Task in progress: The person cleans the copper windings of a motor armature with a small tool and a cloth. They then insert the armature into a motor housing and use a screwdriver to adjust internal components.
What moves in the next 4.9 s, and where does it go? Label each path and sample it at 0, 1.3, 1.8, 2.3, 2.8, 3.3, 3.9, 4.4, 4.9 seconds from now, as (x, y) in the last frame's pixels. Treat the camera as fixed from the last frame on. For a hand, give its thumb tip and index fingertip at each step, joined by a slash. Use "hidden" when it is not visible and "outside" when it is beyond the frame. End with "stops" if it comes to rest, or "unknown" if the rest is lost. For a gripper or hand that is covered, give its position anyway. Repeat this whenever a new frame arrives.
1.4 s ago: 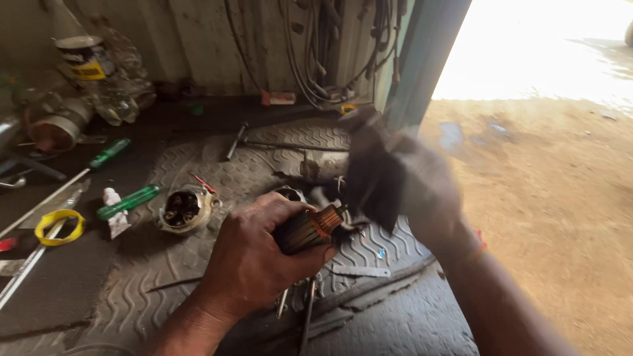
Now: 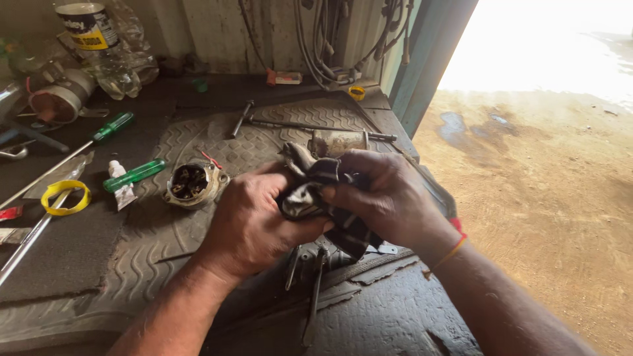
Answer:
copper-wound motor armature: (292, 198) (305, 196) (192, 121) (246, 139) (324, 167) (401, 127) (379, 141) (373, 144) (368, 146)
dark striped cloth: (336, 203) (351, 197) (448, 110) (372, 180) (375, 196) stops
round metal brush housing with black wire: (303, 175) (303, 175) (303, 175) (303, 175) (300, 174) (298, 173) (272, 136) (244, 138) (236, 135)
left hand: (331, 223)/(310, 204) (348, 226)/(331, 203) (196, 97)/(190, 101) (261, 131)/(249, 118) (341, 191)/(335, 156) (318, 193)/(291, 154) (300, 162)/(272, 112) (250, 139)/(243, 127) (200, 119)/(223, 115)
right hand: (329, 197)/(319, 178) (347, 184)/(333, 169) (447, 105)/(451, 97) (335, 173)/(347, 136) (303, 200)/(303, 166) (390, 135)/(385, 128) (361, 154)/(362, 146) (356, 158)/(355, 141) (354, 161)/(351, 146)

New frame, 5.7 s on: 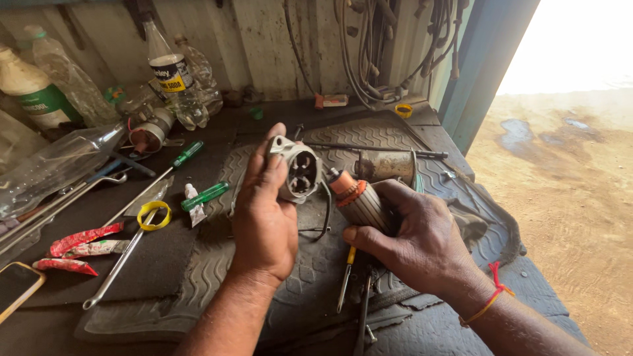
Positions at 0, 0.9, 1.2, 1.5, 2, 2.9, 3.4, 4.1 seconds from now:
copper-wound motor armature: (362, 205) (371, 207) (372, 209) (378, 205) (427, 171) outside outside outside
round metal brush housing with black wire: (298, 170) (316, 175) (320, 177) (324, 181) (371, 195) outside outside outside
left hand: (275, 160)/(281, 126) (304, 176)/(311, 134) (307, 178)/(316, 135) (317, 185)/(326, 145) (349, 189)/(354, 158) outside/(527, 343) (465, 353)/(464, 338) outside
right hand: (346, 233)/(365, 199) (355, 237)/(369, 190) (361, 239)/(372, 190) (368, 235)/(381, 184) (432, 192)/(454, 135) outside outside outside

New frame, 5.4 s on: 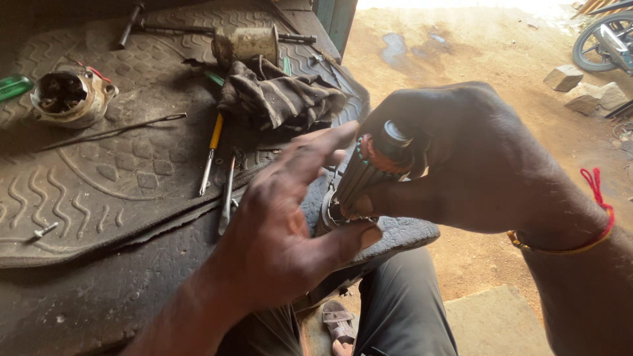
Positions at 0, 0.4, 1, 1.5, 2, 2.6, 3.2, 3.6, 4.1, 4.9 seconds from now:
copper-wound motor armature: (371, 168) (371, 168) (224, 92) (170, 92) (154, 99) (194, 100) (207, 118) (241, 120) (376, 154) (377, 160)
long metal needle tool: (117, 131) (117, 131) (117, 131) (117, 131) (117, 131) (117, 131) (117, 131) (341, 155) (552, 178) (502, 189)
left hand: (374, 230)/(349, 124) (383, 208)/(367, 102) (263, 135)/(180, 42) (213, 118)/(90, 41) (204, 128)/(82, 50) (236, 129)/(132, 56) (259, 143)/(144, 66) (281, 158)/(209, 73) (398, 186)/(378, 111) (397, 187)/(375, 111)
right hand: (359, 204)/(376, 143) (367, 190)/(392, 141) (408, 133)/(398, 123) (292, 142)/(288, 138) (262, 130)/(264, 129) (192, 79)/(182, 33) (178, 111)/(150, 83) (278, 49)/(264, 32) (557, 177)/(530, 178) (512, 178)/(505, 158)

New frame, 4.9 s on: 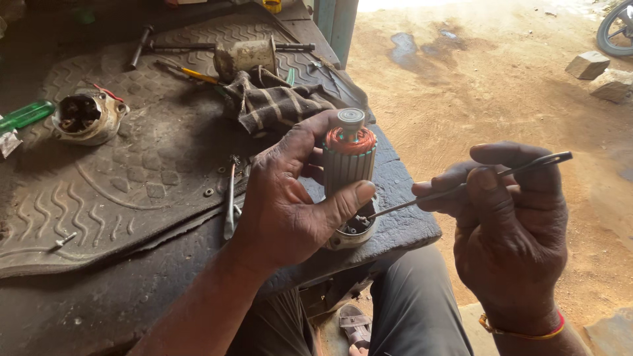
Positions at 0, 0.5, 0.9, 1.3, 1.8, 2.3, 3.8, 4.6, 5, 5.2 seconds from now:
copper-wound motor armature: (349, 163) (347, 163) (349, 167) (346, 165) (347, 166) (344, 163) (341, 152) (347, 153) stops
long metal needle tool: (470, 186) (445, 186) (429, 177) (424, 175) (406, 168) (406, 132) (424, 258) (417, 280) (423, 274) (428, 263)
left hand: (369, 189)/(346, 115) (368, 186)/(345, 114) (370, 190)/(346, 118) (367, 191)/(345, 118) (365, 190)/(345, 116) (365, 190)/(341, 115) (366, 172)/(346, 113) (374, 176)/(353, 117) stops
right hand: (488, 175)/(481, 154) (441, 183)/(442, 167) (419, 179)/(418, 163) (418, 176)/(415, 159) (406, 162)/(395, 141) (414, 127)/(391, 110) (421, 251)/(417, 242) (398, 264)/(399, 261) (406, 266)/(405, 257) (423, 257)/(413, 252)

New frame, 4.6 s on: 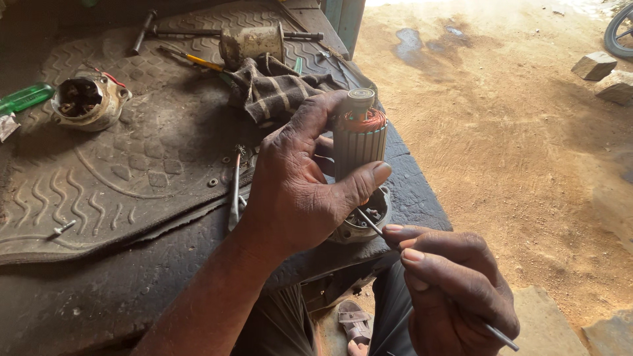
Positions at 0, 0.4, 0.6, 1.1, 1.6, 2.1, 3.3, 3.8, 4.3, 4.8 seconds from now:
copper-wound motor armature: (360, 144) (361, 146) (361, 146) (362, 148) (361, 148) (365, 150) (371, 157) (371, 158) stops
long metal needle tool: (435, 277) (442, 271) (446, 260) (452, 265) (435, 277) (445, 259) (440, 250) (446, 240) (444, 230) (508, 213)
left hand: (387, 169)/(367, 107) (386, 169)/(366, 107) (388, 173)/(365, 109) (388, 173)/(364, 103) (391, 172)/(366, 106) (392, 174)/(369, 107) (390, 185)/(373, 104) (392, 185)/(378, 106) (388, 189)/(383, 111) (383, 195)/(386, 115)
right hand: (410, 261)/(412, 258) (418, 263)/(418, 254) (435, 255)/(426, 249) (437, 253)/(433, 249) (412, 264)/(410, 257) (432, 250)/(426, 244) (427, 244)/(424, 234) (436, 231)/(431, 216) (432, 226)/(433, 203) (514, 201)/(516, 192)

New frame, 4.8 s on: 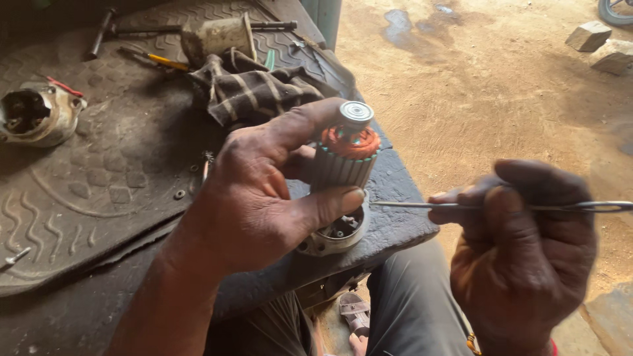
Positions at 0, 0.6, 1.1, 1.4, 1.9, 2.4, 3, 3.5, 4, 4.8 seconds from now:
long metal needle tool: (500, 207) (453, 233) (446, 243) (451, 241) (476, 254) (451, 236) (472, 247) (462, 204) (431, 172) (503, 195)
left hand: (358, 198)/(357, 107) (359, 198)/(357, 112) (363, 190)/(351, 112) (367, 198)/(359, 120) (369, 196)/(358, 117) (375, 199)/(363, 114) (374, 205)/(358, 117) (369, 205)/(352, 108) (364, 205)/(350, 115) (362, 204)/(349, 121)
right hand: (505, 193)/(507, 183) (439, 227)/(441, 217) (424, 235)/(429, 224) (425, 231)/(432, 222) (458, 242)/(464, 230) (444, 231)/(439, 216) (454, 236)/(459, 222) (415, 198)/(413, 179) (394, 179)/(389, 163) (497, 177)/(485, 172)

